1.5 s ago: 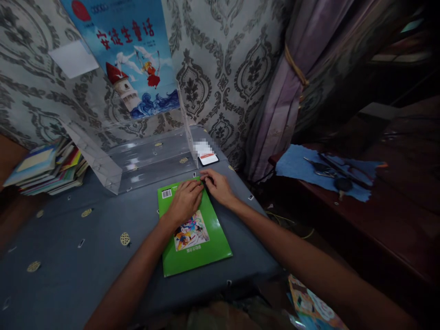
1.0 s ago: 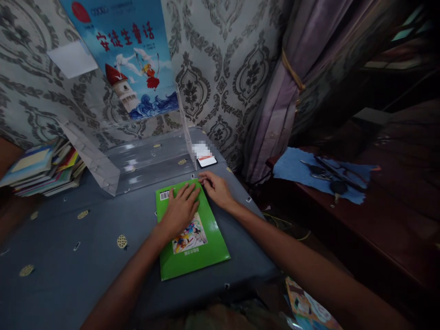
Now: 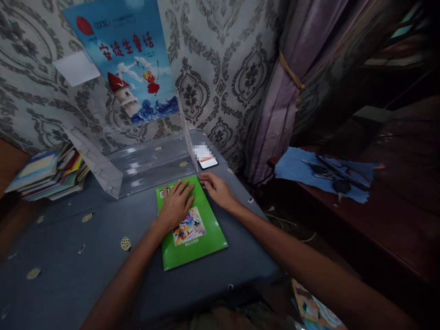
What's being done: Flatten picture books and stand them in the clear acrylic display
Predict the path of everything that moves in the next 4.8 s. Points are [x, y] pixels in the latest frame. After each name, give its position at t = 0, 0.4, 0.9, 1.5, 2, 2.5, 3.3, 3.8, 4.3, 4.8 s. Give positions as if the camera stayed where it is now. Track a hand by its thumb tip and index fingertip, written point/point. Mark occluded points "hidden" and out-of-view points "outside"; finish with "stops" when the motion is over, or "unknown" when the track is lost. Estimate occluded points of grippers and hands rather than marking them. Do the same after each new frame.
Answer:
green picture book: [188, 220] [188, 213] [189, 210] [188, 210] [188, 210] [188, 211] [187, 206] [187, 207] [186, 210] [184, 211]
left hand: [192, 196]/[194, 186] [192, 192]/[195, 182] [193, 188]/[195, 180] [193, 186]/[198, 176] [196, 189]/[201, 182] [201, 199]/[208, 193] [205, 230]/[221, 229] [212, 238]/[222, 231] [201, 250]/[213, 237] [177, 263]/[187, 248]
right hand: [204, 183]/[198, 178] [205, 183]/[199, 179] [206, 182]/[198, 179] [205, 182]/[198, 178] [206, 182]/[198, 177] [206, 183]/[198, 178] [206, 182]/[198, 178] [203, 186]/[195, 180] [208, 208]/[198, 201] [210, 239]/[194, 233]

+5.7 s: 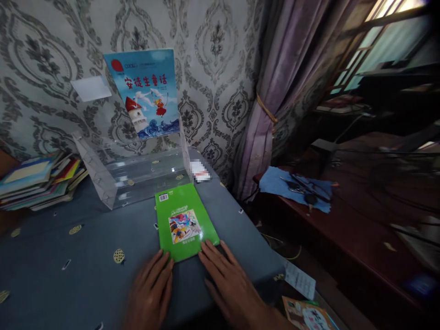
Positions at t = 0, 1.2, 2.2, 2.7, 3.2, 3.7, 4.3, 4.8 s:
left hand: [167, 277]/[176, 262] [168, 271]/[176, 261] [167, 270]/[174, 262] [167, 272]/[174, 263] [167, 271]/[174, 262] [166, 263]/[172, 259] [170, 211]/[171, 202] [170, 204]/[171, 195]
right hand: [211, 276]/[195, 252] [216, 257]/[201, 246] [215, 259]/[202, 255] [184, 290]/[172, 268] [198, 285]/[186, 259] [216, 263]/[204, 254] [184, 209]/[180, 202] [184, 199]/[181, 190]

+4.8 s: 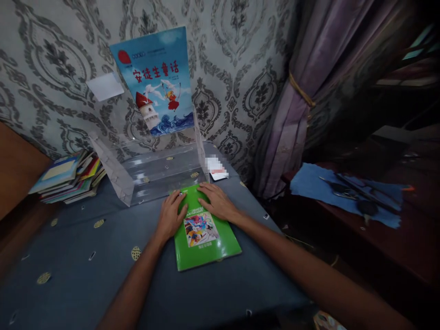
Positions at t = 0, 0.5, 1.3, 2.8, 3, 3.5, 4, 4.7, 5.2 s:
green picture book: [201, 224] [201, 223] [200, 224] [195, 228] [190, 230] [168, 239] [169, 236] stops
left hand: [184, 205]/[185, 195] [181, 204]/[180, 195] [184, 204]/[179, 198] [176, 226]/[179, 213] [173, 222]/[173, 206] [165, 208]/[165, 201] [202, 226]/[195, 221] [201, 223]/[196, 223] [202, 234]/[197, 222]
right hand: [199, 200]/[196, 190] [199, 199]/[195, 190] [200, 199]/[195, 188] [204, 202]/[205, 205] [204, 198]/[202, 196] [200, 200]/[203, 218] [208, 190]/[205, 205] [208, 192]/[206, 203] [202, 208]/[202, 201]

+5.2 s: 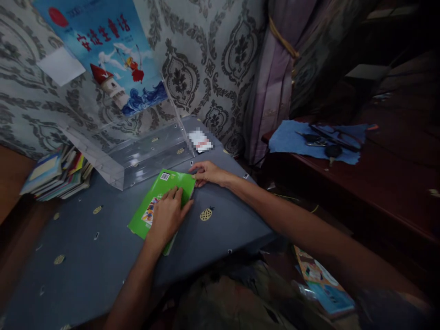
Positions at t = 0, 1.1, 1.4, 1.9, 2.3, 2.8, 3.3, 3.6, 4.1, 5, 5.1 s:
green picture book: [161, 206] [164, 206] [164, 205] [163, 207] [162, 208] [163, 207] [161, 206] [162, 201] [160, 195] [177, 190] [180, 190]
left hand: [190, 200]/[185, 191] [183, 241]/[182, 222] [181, 237]/[182, 221] [182, 238]/[182, 221] [184, 241]/[181, 222] [151, 203]/[147, 192] [148, 194]/[146, 189] [149, 189]/[147, 181] [137, 193]/[138, 179] [162, 211]/[165, 195] [162, 209]/[168, 195]
right hand: [188, 179]/[188, 173] [179, 168]/[178, 167] [181, 171]/[178, 167] [175, 197]/[173, 180] [182, 242]/[174, 201] [183, 248]/[175, 206] [185, 249]/[174, 210] [186, 246]/[185, 186] [188, 225]/[179, 202] [190, 168]/[184, 165] [192, 168]/[184, 165]

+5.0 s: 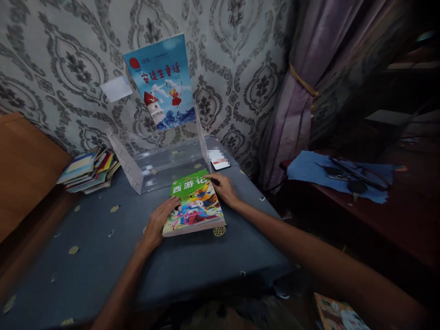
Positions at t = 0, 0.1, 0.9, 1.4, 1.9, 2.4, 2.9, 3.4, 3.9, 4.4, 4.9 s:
green picture book: [193, 201] [195, 201] [191, 212] [180, 214] [176, 215] [176, 216] [176, 217] [178, 220] [179, 217] [177, 218] [175, 220]
left hand: [177, 218]/[182, 203] [177, 216]/[184, 204] [171, 222]/[183, 212] [158, 221]/[169, 210] [203, 219]/[197, 204] [201, 213]/[197, 202] [202, 213]/[197, 202] [160, 236]/[160, 223] [173, 241]/[165, 227] [188, 259]/[178, 237] [182, 252]/[179, 238]
right hand: [207, 182]/[202, 178] [208, 183]/[201, 178] [208, 185]/[201, 178] [204, 186]/[199, 183] [206, 181]/[203, 188] [209, 180]/[205, 187] [202, 196]/[203, 192] [204, 197]/[203, 190] [204, 193]/[198, 184] [190, 213]/[185, 207] [186, 227]/[183, 215]

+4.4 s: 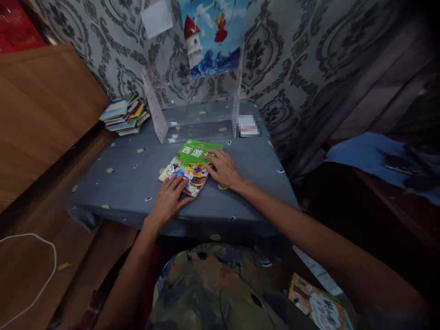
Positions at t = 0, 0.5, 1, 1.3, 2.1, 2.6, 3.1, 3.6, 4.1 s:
left hand: [192, 198]/[188, 181] [189, 191]/[189, 182] [191, 196]/[188, 183] [191, 196]/[188, 183] [186, 182]/[189, 179] [193, 153]/[196, 146] [194, 152]/[196, 146] [192, 152]/[194, 144] [190, 156]/[189, 148]
right hand: [203, 164]/[200, 159] [197, 174]/[197, 166] [195, 179]/[194, 168] [191, 192]/[187, 175] [205, 164]/[211, 150] [197, 177]/[203, 159] [197, 185]/[190, 173] [194, 191]/[185, 176] [204, 200]/[192, 178]

